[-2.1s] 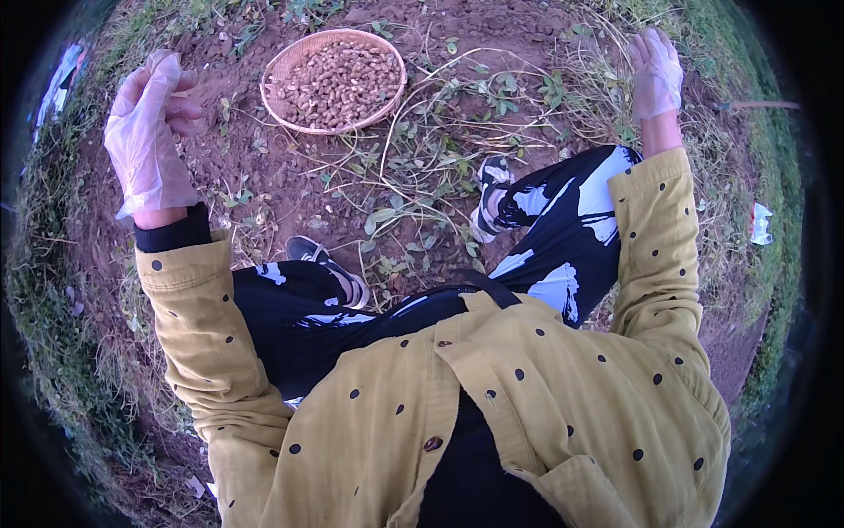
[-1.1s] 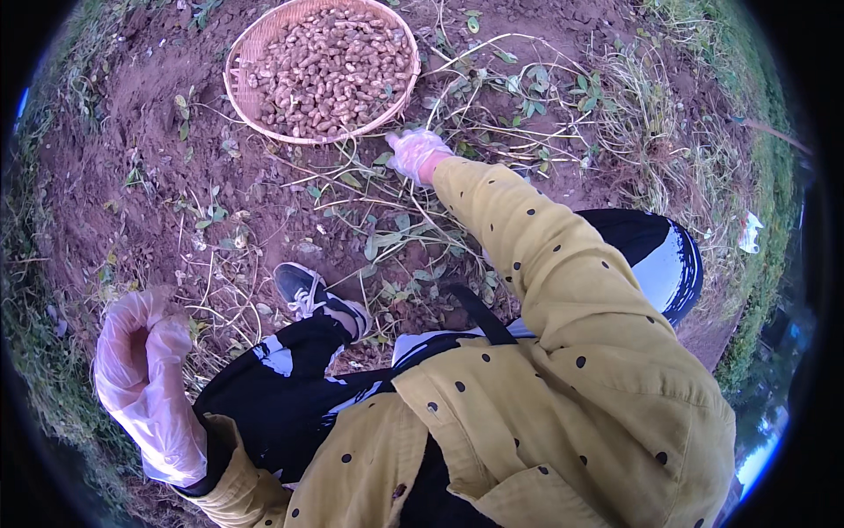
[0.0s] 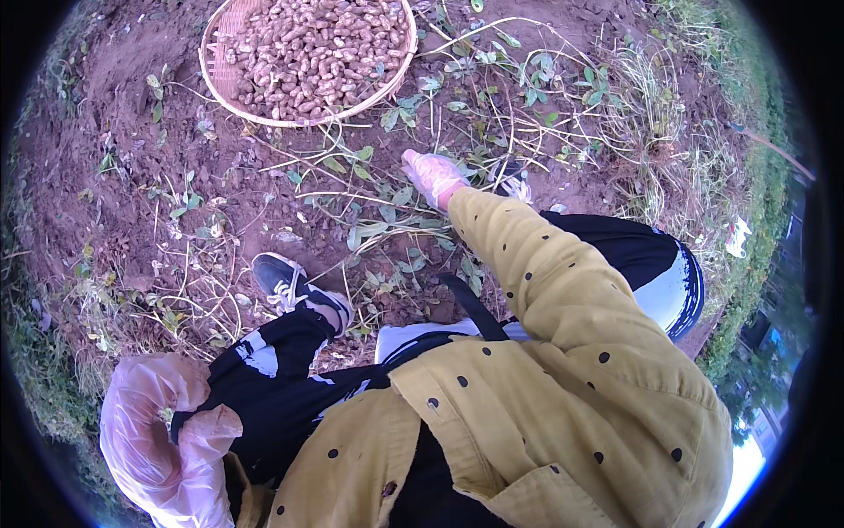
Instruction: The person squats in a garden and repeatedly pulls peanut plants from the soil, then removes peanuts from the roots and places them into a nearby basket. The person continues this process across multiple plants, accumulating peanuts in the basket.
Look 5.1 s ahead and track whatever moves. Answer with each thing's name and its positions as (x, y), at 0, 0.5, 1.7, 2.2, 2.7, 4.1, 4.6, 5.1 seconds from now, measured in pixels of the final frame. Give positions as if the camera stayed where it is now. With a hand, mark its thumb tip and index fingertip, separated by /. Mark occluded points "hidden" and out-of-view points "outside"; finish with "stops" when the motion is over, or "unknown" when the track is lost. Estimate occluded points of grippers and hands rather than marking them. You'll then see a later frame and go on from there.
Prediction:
uprooted peanut plant: hidden hidden hidden hidden hidden (169, 340) (190, 307) (153, 304)
left hand: (214, 404)/(184, 388) (172, 412)/(148, 380) (197, 410)/(151, 364) (211, 417)/(161, 366) (109, 438)/(91, 384) (220, 338)/(215, 369) (217, 345)/(221, 346) (180, 280)/(187, 271)
right hand: (406, 169)/(409, 165) (454, 136)/(457, 135) (432, 136)/(438, 128) (434, 130)/(439, 130) (437, 122)/(446, 109) (402, 223)/(398, 214) (395, 236)/(395, 225) (350, 223)/(348, 215)

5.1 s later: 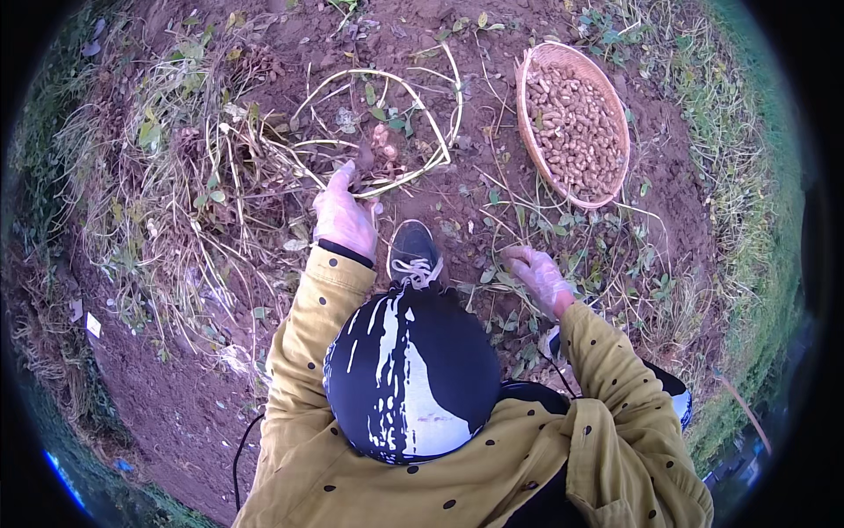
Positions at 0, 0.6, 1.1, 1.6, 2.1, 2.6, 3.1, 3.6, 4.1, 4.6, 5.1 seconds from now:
uprooted peanut plant: (283, 152) (310, 133) (291, 144) (216, 112) hidden (647, 347) (615, 310) (609, 329) (619, 345) (615, 367) (585, 340)
left hand: (343, 167)/(352, 166) (385, 155)/(359, 120) (366, 166)/(343, 144) (221, 72)/(201, 57) unknown
right hand: (512, 264)/(506, 256) (514, 266)/(506, 259) (513, 262)/(505, 253) (534, 269)/(525, 254) (652, 330)/(665, 279) (649, 353)/(648, 333) (656, 334)/(657, 322) (610, 348)/(633, 317) (651, 344)/(642, 334) (648, 369)/(631, 368) (688, 343)/(677, 335)

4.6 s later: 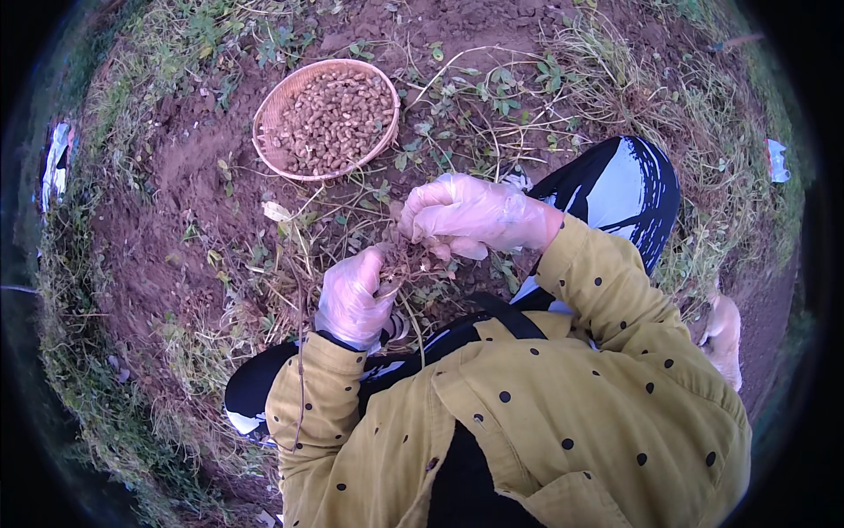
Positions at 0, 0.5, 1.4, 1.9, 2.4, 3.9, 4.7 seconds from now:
uprooted peanut plant: (389, 261) (357, 271) (315, 258) (274, 250) (263, 238) (267, 252) (250, 270)
left hand: (397, 274)/(391, 253) (368, 272)/(364, 247) (312, 272)/(327, 241) (254, 242)/(278, 236) (256, 225)/(281, 218) (253, 230)/(272, 242) (237, 263)/(260, 245)
right hand: (413, 227)/(411, 241) (440, 143)/(431, 153) (350, 245)/(336, 238) (360, 115)/(372, 107) (286, 220)/(294, 183) (372, 215)/(371, 228) (357, 203)/(353, 219)

